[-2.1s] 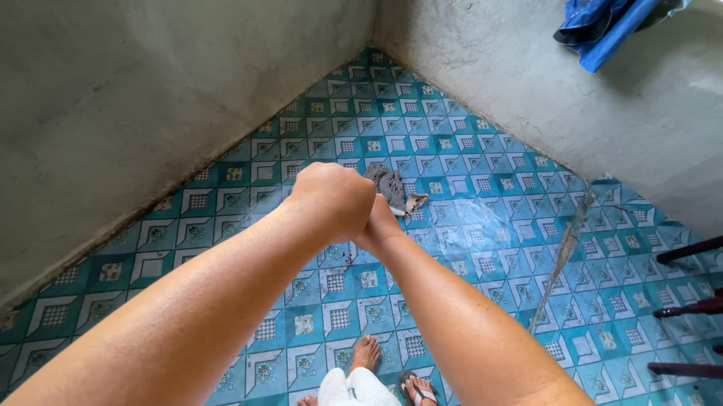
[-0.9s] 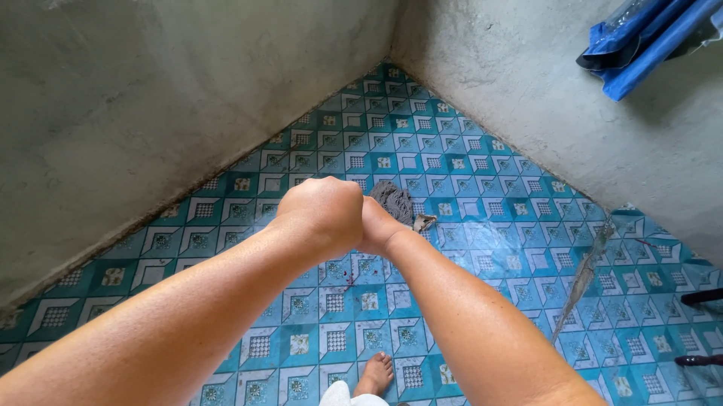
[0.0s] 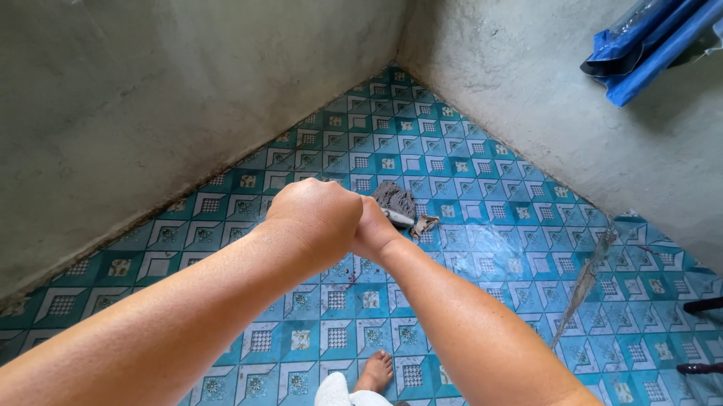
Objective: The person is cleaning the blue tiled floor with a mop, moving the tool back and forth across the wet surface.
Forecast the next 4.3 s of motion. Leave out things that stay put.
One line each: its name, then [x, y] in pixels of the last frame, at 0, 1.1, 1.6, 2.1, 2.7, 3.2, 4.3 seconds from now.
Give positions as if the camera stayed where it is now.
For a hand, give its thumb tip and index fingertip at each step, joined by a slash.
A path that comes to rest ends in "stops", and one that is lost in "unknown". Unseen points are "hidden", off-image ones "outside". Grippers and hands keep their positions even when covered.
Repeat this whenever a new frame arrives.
grey string mop: [394, 212] [408, 187] [412, 154] [422, 140] [418, 155] [392, 187] [378, 199]
left hand: [325, 238]/[333, 236] [369, 204]/[375, 197] [387, 207]/[392, 186] [399, 190]/[403, 179] [380, 216]/[385, 197] [352, 262]/[354, 237] [331, 252]/[340, 242]
right hand: [335, 202]/[326, 202] [362, 195]/[361, 187] [392, 175]/[380, 181] [397, 174]/[391, 180] [376, 189]/[374, 177] [345, 230]/[349, 211] [326, 243]/[329, 224]

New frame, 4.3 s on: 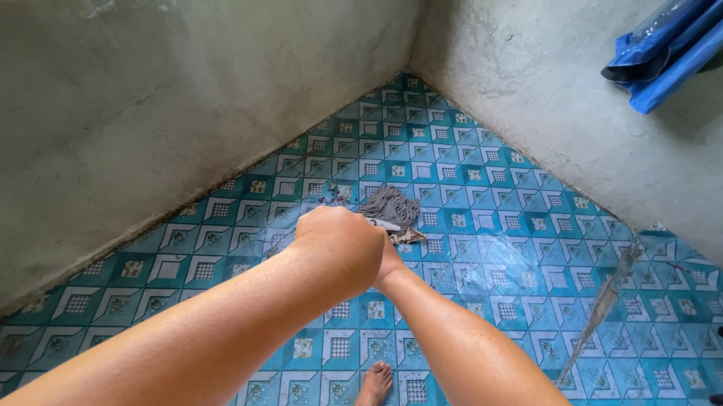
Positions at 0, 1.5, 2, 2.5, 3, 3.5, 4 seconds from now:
grey string mop: [387, 219] [401, 153] [414, 134] [424, 147] [434, 195] [437, 251] [427, 285]
left hand: [336, 277]/[346, 265] [394, 208]/[392, 193] [397, 190]/[397, 186] [396, 208]/[396, 196] [356, 240]/[361, 244] [345, 291]/[348, 292] [346, 334]/[346, 332]
right hand: [333, 261]/[338, 241] [375, 212]/[374, 192] [398, 199]/[392, 176] [386, 190]/[387, 181] [367, 237]/[361, 225] [360, 284]/[357, 268] [340, 320]/[336, 288]

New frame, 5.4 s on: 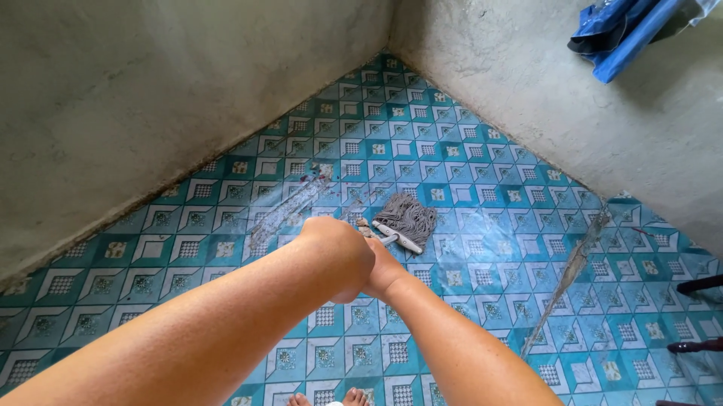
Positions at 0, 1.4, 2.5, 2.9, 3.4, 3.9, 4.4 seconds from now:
grey string mop: [399, 233] [399, 235] [252, 341] [261, 336] [288, 316] [382, 235] hidden
left hand: [327, 286]/[338, 282] [318, 271]/[330, 266] [170, 279]/[165, 240] [193, 238]/[197, 211] [247, 297]/[277, 257] [348, 308]/[357, 284] [368, 260]/[378, 240]
right hand: [330, 274]/[332, 251] [331, 261]/[339, 241] [204, 302]/[206, 256] [214, 282]/[219, 255] [245, 262]/[260, 227] [348, 265]/[353, 253] [353, 247]/[359, 229]

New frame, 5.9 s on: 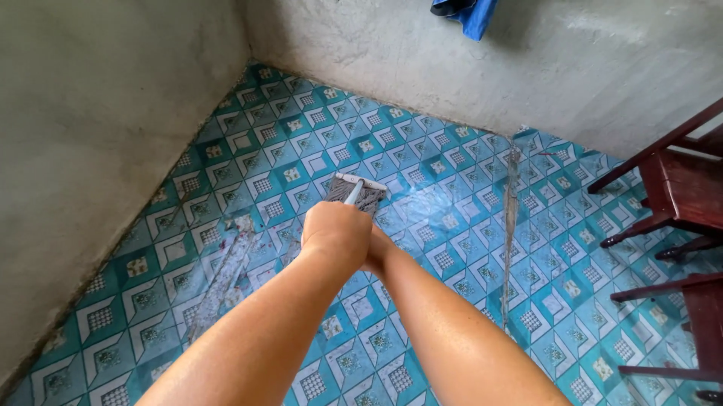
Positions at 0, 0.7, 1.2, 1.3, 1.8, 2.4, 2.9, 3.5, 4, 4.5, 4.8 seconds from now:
grey string mop: [359, 187] [365, 175] [361, 175] [360, 175] [359, 180] [354, 208] [346, 237] [329, 308] [321, 330] [315, 350] [323, 352]
left hand: [341, 256]/[345, 244] [337, 233]/[342, 222] [337, 243]/[340, 227] [333, 246]/[336, 230] [324, 252]/[326, 218] [290, 268]/[297, 257] [255, 316]/[269, 301] [209, 403]/[229, 379] outside outside outside
right hand: [320, 248]/[320, 233] [322, 230]/[319, 215] [321, 235]/[319, 222] [319, 237]/[318, 227] [313, 244]/[320, 216] [299, 246]/[288, 219] [280, 282]/[273, 244] [256, 340]/[254, 310] [251, 363]/[244, 325] [237, 383]/[228, 359] [247, 380]/[234, 365]

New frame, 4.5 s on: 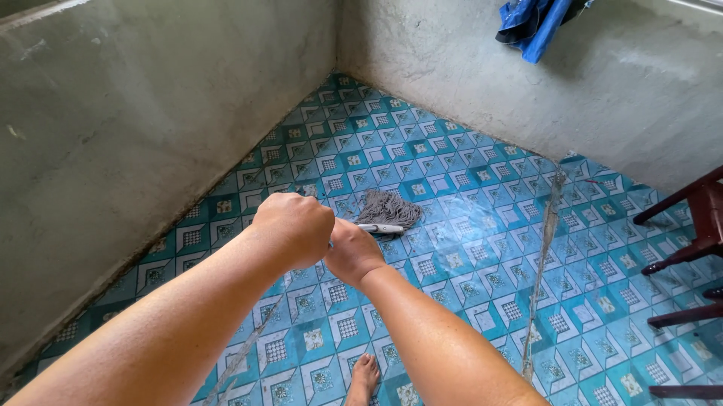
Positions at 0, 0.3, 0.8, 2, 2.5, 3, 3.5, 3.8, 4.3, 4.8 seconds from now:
grey string mop: [381, 224] [387, 224] [391, 226] [397, 214] [399, 213] [400, 213] [393, 207] [390, 199] [388, 189] [394, 172]
left hand: [307, 243]/[313, 242] [299, 250]/[309, 250] [315, 229]/[305, 249] [315, 229]/[309, 243] [320, 246]/[325, 252] [337, 237]/[337, 238] [338, 229]/[343, 231] [339, 232]/[340, 234] [341, 223]/[342, 224] [351, 212]/[352, 214]
right hand: [324, 243]/[318, 230] [330, 244]/[322, 234] [320, 240]/[325, 224] [328, 236]/[326, 234] [325, 247]/[317, 238] [332, 242]/[337, 221] [334, 219]/[324, 216] [338, 213]/[329, 215] [337, 215]/[333, 216] [351, 190]/[343, 195]

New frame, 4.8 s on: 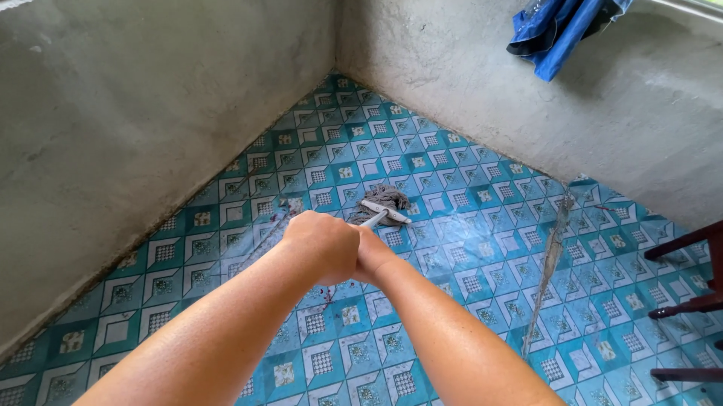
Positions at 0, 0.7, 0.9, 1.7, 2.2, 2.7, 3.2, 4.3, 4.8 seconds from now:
grey string mop: [384, 211] [391, 206] [393, 206] [391, 216] [395, 254] [416, 284] [402, 293] [405, 286] [427, 262]
left hand: [330, 265]/[332, 265] [338, 262]/[338, 257] [336, 260]/[338, 252] [318, 273]/[323, 271] [294, 270]/[301, 272] [311, 299]/[305, 300] [312, 307]/[320, 298] [349, 314]/[354, 305] [388, 288]/[389, 283]
right hand: [336, 226]/[326, 229] [339, 219]/[331, 223] [340, 218]/[333, 220] [331, 258]/[322, 241] [318, 257]/[320, 256] [321, 283]/[331, 286] [321, 292]/[325, 280] [338, 298]/[344, 279] [365, 280]/[370, 263]

